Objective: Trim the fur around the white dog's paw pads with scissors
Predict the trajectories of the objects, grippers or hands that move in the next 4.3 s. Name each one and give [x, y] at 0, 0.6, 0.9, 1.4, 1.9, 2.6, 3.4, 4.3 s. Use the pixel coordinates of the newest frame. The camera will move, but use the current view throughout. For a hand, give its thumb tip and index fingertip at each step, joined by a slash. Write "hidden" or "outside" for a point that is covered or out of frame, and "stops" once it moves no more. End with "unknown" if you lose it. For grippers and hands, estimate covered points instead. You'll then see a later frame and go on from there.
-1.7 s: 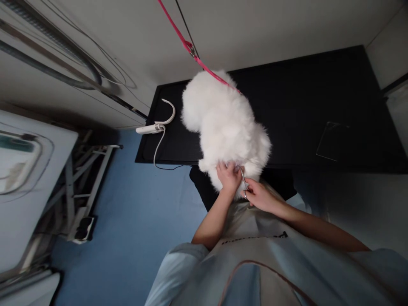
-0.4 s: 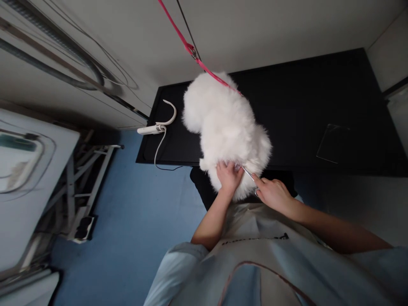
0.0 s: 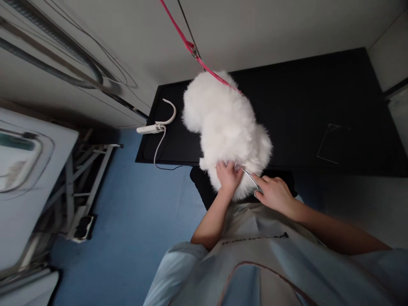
metal grooming scissors: [254, 182] [247, 176] [271, 175] [236, 121] [237, 137] [237, 158] [271, 172] [263, 190]
fluffy white dog: [228, 130] [227, 130] [226, 131] [218, 130] [209, 131] [213, 128] [223, 131] [223, 129]
left hand: [240, 168]/[234, 167] [239, 164]/[240, 166] [234, 155]/[238, 154] unknown
right hand: [258, 190]/[252, 174] [250, 181]/[246, 170] [265, 182]/[263, 177] [228, 142]/[225, 128] [220, 160]/[222, 140] [226, 158]/[227, 157] [256, 170]/[256, 174] [263, 199]/[268, 201]

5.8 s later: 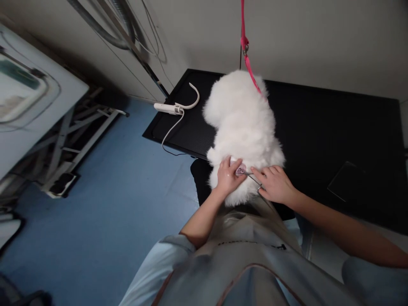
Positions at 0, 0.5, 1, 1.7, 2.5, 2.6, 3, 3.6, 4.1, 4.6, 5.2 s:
metal grooming scissors: [256, 181] [255, 182] [251, 176] [251, 177] [253, 181] [254, 183] [252, 190] [253, 193] [252, 190] [254, 193] [256, 196]
right hand: [260, 185]/[251, 169] [260, 186]/[251, 173] [260, 185]/[249, 176] [260, 184]/[250, 175] [261, 190]/[251, 178] [262, 192]/[251, 180] [258, 197]/[250, 190] [253, 201]/[246, 190] [256, 199]/[249, 192] [254, 203]/[247, 190] [255, 206]/[248, 192]

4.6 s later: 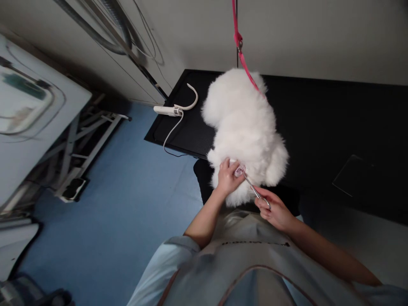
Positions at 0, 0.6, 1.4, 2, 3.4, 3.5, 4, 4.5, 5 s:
metal grooming scissors: [256, 191] [258, 194] [258, 196] [257, 198] [255, 198] [255, 193] [257, 193] [260, 193] [262, 198]
right hand: [256, 201]/[249, 189] [257, 204]/[250, 190] [257, 210]/[250, 191] [255, 208]/[249, 190] [252, 207]/[248, 189] [253, 205]/[249, 189] [255, 204]/[249, 189] [259, 198]/[252, 189] [262, 206]/[252, 191]

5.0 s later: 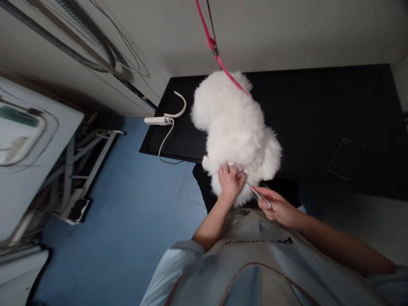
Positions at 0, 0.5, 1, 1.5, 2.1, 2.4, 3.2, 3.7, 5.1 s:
right hand: [258, 202]/[248, 189] [259, 194]/[250, 188] [260, 191]/[249, 188] [260, 202]/[254, 191] [251, 201]/[248, 192] [252, 197]/[250, 191] [252, 202]/[251, 195] [253, 205]/[251, 198] [254, 203]/[248, 192]

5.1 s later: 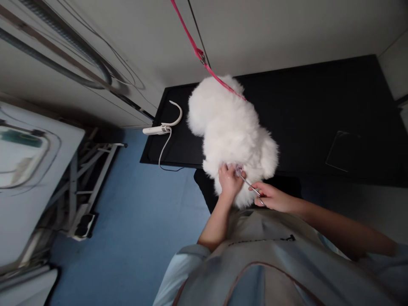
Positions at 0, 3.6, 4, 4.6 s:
metal grooming scissors: [254, 189] [249, 143] [253, 147] [258, 152]
fluffy white dog: [232, 135] [218, 131] [225, 133] [225, 133]
left hand: [242, 173]/[237, 167] [222, 141]/[225, 142] [233, 157]/[232, 158] [247, 166]/[227, 150]
right hand: [255, 203]/[249, 192] [236, 148]/[233, 143] [241, 159]/[240, 153] [245, 158]/[243, 157]

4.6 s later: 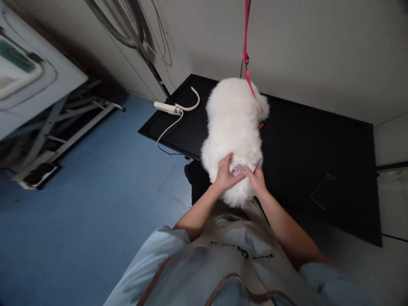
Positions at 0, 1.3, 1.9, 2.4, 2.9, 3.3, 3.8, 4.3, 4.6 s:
metal grooming scissors: [258, 166] [246, 164] [274, 164] [239, 167] [253, 161] [265, 161] [263, 196] stops
left hand: [244, 175]/[231, 154] [222, 167]/[229, 164] [240, 169]/[245, 172] [247, 166]/[250, 172] [237, 167]/[241, 161] [241, 174]/[245, 170] [247, 179]/[254, 170] stops
right hand: [244, 167]/[242, 165] [234, 179]/[234, 165] [264, 169]/[264, 166] [242, 170]/[242, 173] [243, 162]/[239, 165] [254, 163]/[256, 168] [271, 204]/[261, 205] [264, 200]/[258, 199] [269, 202]/[261, 198]

